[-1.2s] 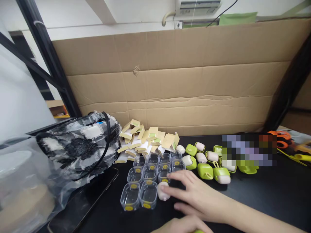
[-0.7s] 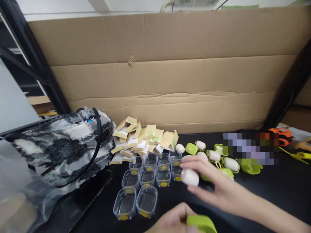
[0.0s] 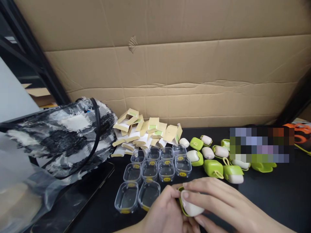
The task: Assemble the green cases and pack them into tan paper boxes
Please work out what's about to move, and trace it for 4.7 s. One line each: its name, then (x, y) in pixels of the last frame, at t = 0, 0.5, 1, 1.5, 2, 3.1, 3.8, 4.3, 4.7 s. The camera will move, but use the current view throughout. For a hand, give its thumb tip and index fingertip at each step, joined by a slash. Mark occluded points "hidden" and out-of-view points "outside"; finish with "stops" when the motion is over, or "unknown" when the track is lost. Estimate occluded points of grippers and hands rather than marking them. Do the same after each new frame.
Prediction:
green case lid: (183, 203) (182, 204) (185, 213) (184, 207) (189, 205) (215, 124) (221, 142) stops
pinkish white pod insert: (192, 204) (192, 204) (196, 216) (185, 207) (192, 215) (216, 121) (223, 145) stops
green case lid: (225, 144) (225, 144) (225, 144) (225, 144) (225, 144) (225, 144) (234, 146) (207, 181) (204, 190)
left hand: (181, 191)/(195, 202) (183, 195)/(196, 205) (187, 197)/(195, 208) (193, 198)/(189, 201) outside/(194, 206) (201, 210)/(202, 209) (207, 227)/(201, 213) (201, 211)/(194, 186) unknown
right hand: (196, 220)/(177, 194) (193, 219)/(176, 199) (193, 219)/(183, 213) (199, 212)/(195, 210) (205, 217)/(198, 225) (209, 125)/(209, 121) (224, 137)/(223, 135) (206, 167)/(204, 168) (208, 149)/(206, 147)

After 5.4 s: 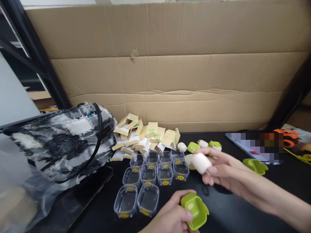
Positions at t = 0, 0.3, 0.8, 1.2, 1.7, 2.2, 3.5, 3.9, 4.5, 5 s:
green case lid: (195, 210) (190, 211) (185, 209) (185, 210) (187, 217) (186, 215) (226, 138) (228, 152) stops
pinkish white pod insert: (202, 163) (207, 202) (196, 212) (195, 212) (197, 224) (198, 223) (228, 136) (229, 150) (226, 150) (226, 150)
green case lid: (255, 167) (255, 167) (255, 167) (255, 167) (255, 167) (255, 167) (255, 167) (255, 167) (260, 149) (202, 216)
left hand: (194, 216)/(194, 194) (189, 204)/(195, 195) (182, 200)/(190, 203) (182, 205)/(192, 203) (187, 217)/(194, 212) (188, 215)/(196, 213) (195, 202)/(198, 208) (195, 206)/(196, 204) (195, 213)/(194, 202) (197, 214)/(199, 196)
right hand: (205, 164)/(196, 154) (201, 215)/(195, 189) (194, 230)/(188, 205) (194, 231)/(185, 205) (193, 226)/(184, 218) (191, 229)/(185, 221) (222, 141)/(226, 135) (228, 147)/(225, 145) (253, 144)/(248, 144) (199, 202)/(201, 204)

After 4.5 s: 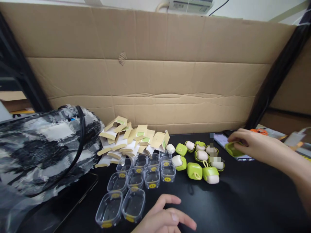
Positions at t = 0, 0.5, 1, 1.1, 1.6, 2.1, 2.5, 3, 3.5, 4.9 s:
green case lid: (235, 149) (185, 217) (179, 227) (180, 228) (178, 213) (170, 212) (170, 218) (170, 219) (178, 221) (188, 190)
white pod insert: (170, 149) (170, 149) (170, 144) (170, 144) (186, 161) (179, 212) (178, 215) (181, 219) (181, 217) (184, 180)
clear plastic case base: (133, 205) (133, 205) (133, 205) (133, 205) (133, 205) (133, 205) (133, 205) (133, 205) (133, 205) (143, 203)
left hand: (178, 215)/(179, 204) (179, 216)/(184, 197) outside/(184, 227) outside/(183, 229) (174, 208)/(181, 203) (169, 207)/(179, 209) (172, 210)/(182, 214) (175, 219)/(174, 215) (174, 215)/(180, 220) (141, 215)/(151, 218)
right hand: (232, 144)/(228, 144) (183, 203)/(185, 205) (165, 144)/(166, 142) (165, 145)/(165, 143) (181, 169)/(178, 156) (178, 231)/(162, 201) outside/(161, 209) (179, 225)/(174, 227) (178, 229)/(170, 222) (186, 183)/(177, 179)

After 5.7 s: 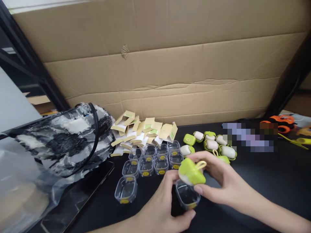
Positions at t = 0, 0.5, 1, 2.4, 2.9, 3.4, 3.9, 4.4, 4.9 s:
green case lid: (192, 172) (184, 186) (184, 188) (157, 185) (154, 189) (152, 194) (141, 195) stops
clear plastic case base: (188, 195) (183, 198) (183, 199) hidden hidden hidden hidden hidden hidden
clear plastic case base: (126, 190) (126, 190) (126, 190) (179, 223) (188, 195) (187, 195) (182, 203) (178, 203) (172, 203)
green lid with white insert: (203, 159) (203, 159) (203, 159) hidden (204, 158) (195, 163) (185, 190) (179, 193) (169, 194)
left hand: (193, 215)/(188, 181) (191, 208)/(177, 173) (191, 209)/(178, 174) outside/(188, 214) (198, 223)/(186, 184) (152, 205)/(164, 188) (189, 214)/(186, 165) (183, 212)/(178, 155) (170, 207)/(177, 155)
right hand: (195, 185)/(188, 159) (192, 199)/(178, 178) (190, 201)/(177, 179) (195, 173)/(184, 165) (205, 162)/(194, 142) (198, 165)/(191, 148) (189, 203)/(180, 181) (183, 210)/(171, 187) (184, 206)/(166, 182)

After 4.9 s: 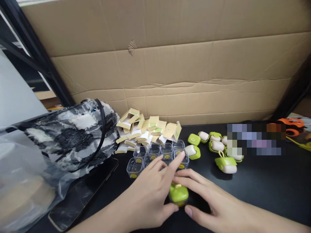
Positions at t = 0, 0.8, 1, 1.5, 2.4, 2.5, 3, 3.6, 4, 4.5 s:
clear plastic case base: (179, 203) (170, 199) stops
green lid with white insert: (179, 194) (170, 191) stops
clear plastic case base: (183, 161) (183, 160) (185, 161) (192, 174) (190, 182) (189, 182) (192, 189) (191, 199) stops
green lid with white insert: (192, 152) (195, 150) (209, 143) (203, 153) (194, 171) (193, 171) (193, 177) (191, 186) stops
clear plastic case base: hidden hidden hidden hidden hidden hidden hidden (167, 164) (179, 163) (180, 162)
green lid with white insert: (226, 165) (226, 165) (226, 165) (226, 165) (226, 165) (226, 165) (226, 165) (226, 165) (225, 165) (212, 156)
left hand: (176, 206)/(184, 154) (185, 168)/(179, 160) (185, 168)/(184, 170) (197, 192)/(190, 164) (195, 191)/(186, 153) (195, 192)/(187, 154) (186, 167)/(187, 141) (162, 168)/(163, 170) (176, 165)/(177, 169) (178, 169)/(178, 160)
right hand: (191, 206)/(172, 181) (194, 155)/(196, 146) (204, 148)/(208, 139) (201, 162)/(200, 142) (192, 181)/(187, 164) (192, 181)/(187, 164) (193, 191)/(187, 172) (211, 171)/(200, 160) (226, 162)/(219, 160) (213, 165)/(207, 153)

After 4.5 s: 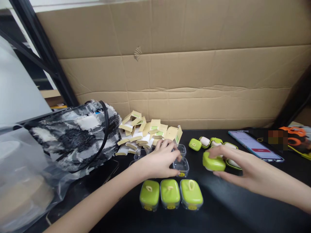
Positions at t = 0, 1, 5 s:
clear plastic case base: (181, 167) (184, 169) (212, 211)
green lid with white insert: (214, 162) (191, 160) (212, 197)
green lid with loop: (195, 144) (195, 144) (178, 151)
left hand: (179, 174)/(179, 165) (186, 181)/(182, 161) unknown
right hand: (215, 171)/(209, 158) (192, 170)/(190, 160) (178, 156)/(175, 146)

